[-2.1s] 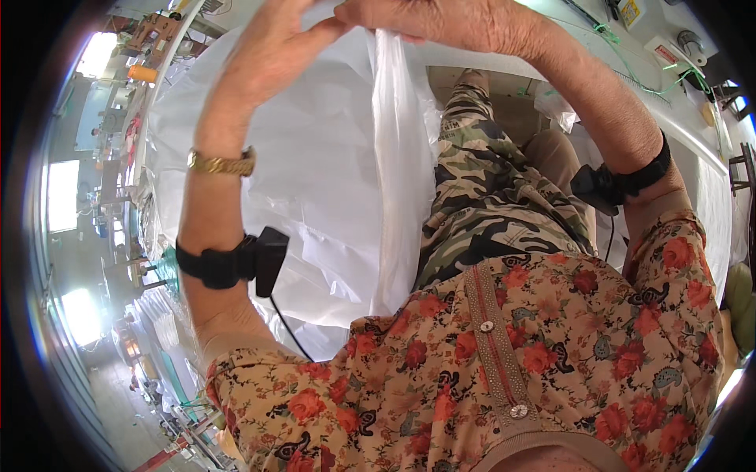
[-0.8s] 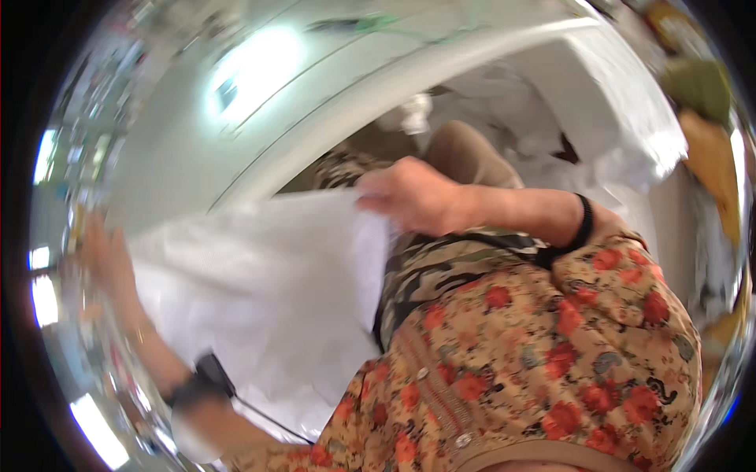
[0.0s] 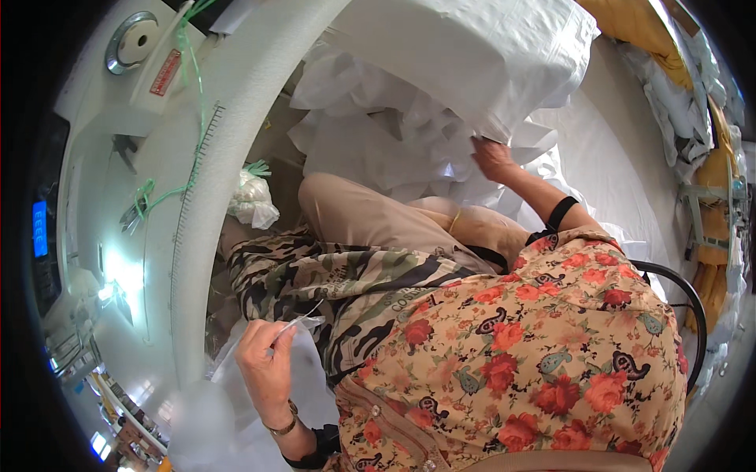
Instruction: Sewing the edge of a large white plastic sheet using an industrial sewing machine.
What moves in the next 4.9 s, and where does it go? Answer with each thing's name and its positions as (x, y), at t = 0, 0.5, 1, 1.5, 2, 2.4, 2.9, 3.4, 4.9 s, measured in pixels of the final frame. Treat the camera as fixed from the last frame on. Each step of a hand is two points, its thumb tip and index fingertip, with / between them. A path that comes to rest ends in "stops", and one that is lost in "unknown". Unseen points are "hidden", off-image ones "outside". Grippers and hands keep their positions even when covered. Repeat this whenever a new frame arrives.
translucent white plastic sheet: (248, 413) (240, 403) (238, 404) (230, 441) (243, 441) (246, 443) (245, 447) (247, 450) outside
large glossy white woven plastic sheet: (413, 147) (413, 147) (431, 174) (362, 153) (333, 214) (320, 258) (320, 266) (324, 272) (218, 287)
left hand: (292, 330)/(285, 330) (293, 327)/(286, 327) (296, 324)/(290, 325) (306, 347)/(260, 313) (299, 364)/(289, 357) (303, 374)/(293, 363) (313, 375)/(300, 354) (305, 377)/(288, 358) (312, 415)/(303, 411)
right hand: (477, 155)/(474, 143) (558, 149)/(556, 148) (519, 158)/(516, 156) (305, 282)/(313, 275) (313, 302)/(271, 273) (411, 195)/(397, 161) (423, 231)/(413, 212) (402, 143)/(388, 94) (265, 218)/(201, 200)

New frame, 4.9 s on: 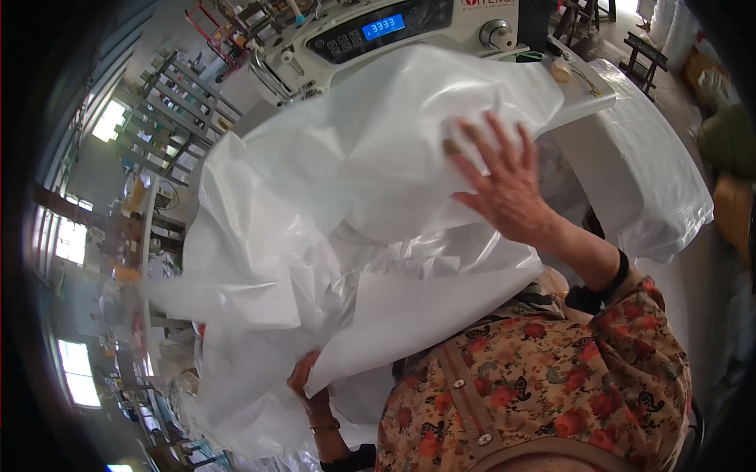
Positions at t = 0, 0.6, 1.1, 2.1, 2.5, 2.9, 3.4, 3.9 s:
translucent white plastic sheet: (248, 383) (237, 391) (211, 370) (253, 282) (249, 280) (241, 285) (238, 289) (247, 284)
large glossy white woven plastic sheet: (366, 212) (349, 247) (335, 285) (373, 252) (379, 257) (387, 263) stops
left hand: (321, 362)/(315, 354) (172, 471)/(156, 458) (140, 176)/(134, 136) (371, 161)/(366, 166) (370, 164)/(367, 168) (399, 158)/(389, 155) (389, 162)/(382, 166) (387, 157)/(376, 157)
right hand: (458, 195)/(447, 144) (357, 221)/(340, 188) (306, 255)/(291, 217) (386, 155)/(382, 145) (426, 141)/(429, 135) (389, 144)/(388, 149) (395, 169)/(389, 168) (398, 167)/(393, 164)

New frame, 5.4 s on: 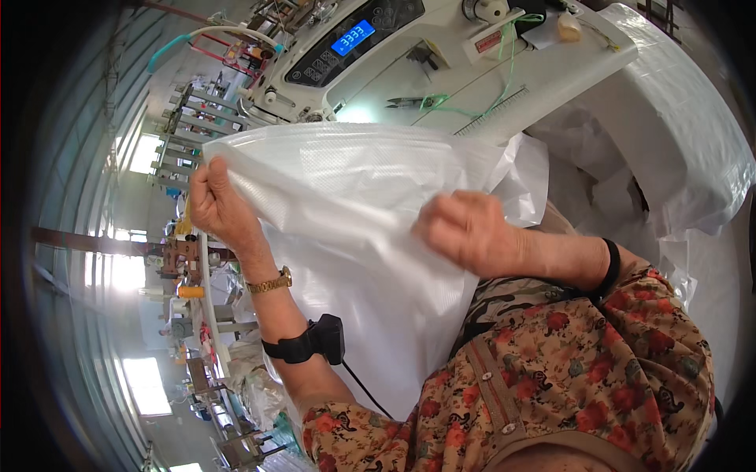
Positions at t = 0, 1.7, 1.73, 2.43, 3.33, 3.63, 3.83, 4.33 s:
translucent white plastic sheet: hidden hidden hidden hidden hidden hidden (333, 320) (332, 347)
large glossy white woven plastic sheet: (366, 242) (388, 264) (387, 263) (369, 225) (364, 242) (416, 271) (449, 273) (439, 279)
left hand: (214, 160)/(227, 168) (220, 153)/(243, 172) (222, 152)/(245, 169) (238, 135)/(255, 148) (230, 176)/(234, 177) (363, 186)/(361, 201) (414, 201)/(413, 211) (401, 203)/(405, 200)
right hand: (427, 245)/(420, 234) (339, 185)/(338, 189) (338, 187)/(336, 185) (350, 240)/(373, 229) (412, 151)/(421, 139) (462, 256)/(465, 269) (484, 274)/(488, 268) (411, 219)/(443, 230)

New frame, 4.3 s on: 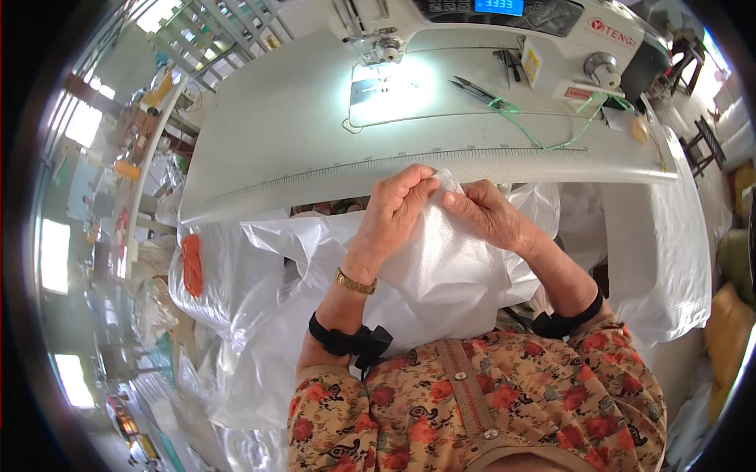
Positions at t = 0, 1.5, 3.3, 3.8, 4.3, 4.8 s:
translucent white plastic sheet: (278, 307) (257, 341) hidden hidden hidden hidden
large glossy white woven plastic sheet: (431, 277) (407, 268) (390, 230) (384, 235) (381, 230) (376, 234)
left hand: (432, 182)/(433, 180) (438, 131)/(418, 144) (394, 108)/(384, 106) (393, 147)/(383, 110) (397, 140)/(386, 108) (394, 134)/(382, 110)
right hand: (437, 204)/(450, 228) (456, 158)/(445, 163) (412, 121)/(405, 108) (395, 123)/(400, 112) (395, 123)/(390, 107) (390, 120)/(393, 113)

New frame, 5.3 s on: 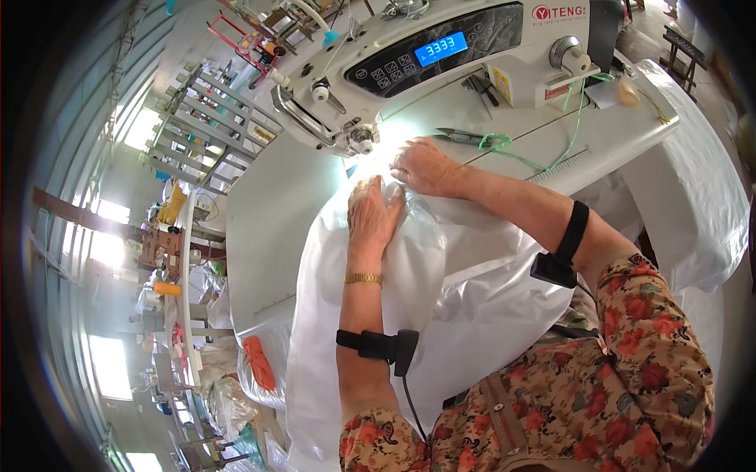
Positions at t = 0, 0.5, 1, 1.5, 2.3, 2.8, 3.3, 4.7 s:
large glossy white woven plastic sheet: (413, 295) (414, 298) (409, 306) (414, 300) (387, 322) (377, 332) (399, 331) (374, 429)
left hand: (399, 189)/(379, 178) (398, 190)/(376, 178) (399, 205)/(389, 192) (394, 194)/(382, 185) (397, 399)/(386, 398) outside (376, 419)/(351, 412) outside
right hand: (393, 176)/(394, 170) (378, 146)/(380, 142) (380, 144)/(380, 138) (377, 145)/(381, 142) (433, 297)/(423, 296) (395, 429)/(381, 429) (446, 350)/(431, 347) (380, 359)/(388, 353)

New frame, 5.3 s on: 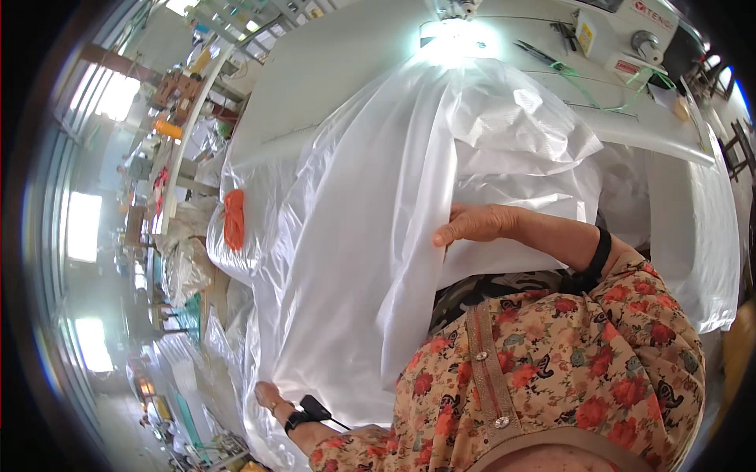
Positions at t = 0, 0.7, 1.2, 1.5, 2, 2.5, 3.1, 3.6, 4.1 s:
translucent white plastic sheet: (313, 177) (350, 145) (407, 207) (406, 202) (433, 224) (424, 200) (433, 223) (428, 240) (447, 221)
large glossy white woven plastic sheet: (396, 218) (434, 196) (380, 213) (376, 207) (397, 203) (389, 196) (386, 210) (394, 223) (412, 217)
left hand: (266, 383)/(265, 387) (402, 296)/(401, 281) (299, 221)/(310, 222) (283, 178)/(290, 184) (395, 243)/(380, 241) (365, 221)/(365, 224) (383, 247)/(383, 219) (389, 248)/(377, 246) (421, 271)/(428, 265)
right hand: (426, 237)/(415, 241) (407, 352)/(411, 334) (439, 170)/(444, 163) (404, 180)/(408, 177) (456, 240)/(466, 262) (450, 226)/(419, 222) (459, 283)/(455, 283) (458, 304)/(458, 296) (434, 322)/(436, 311)

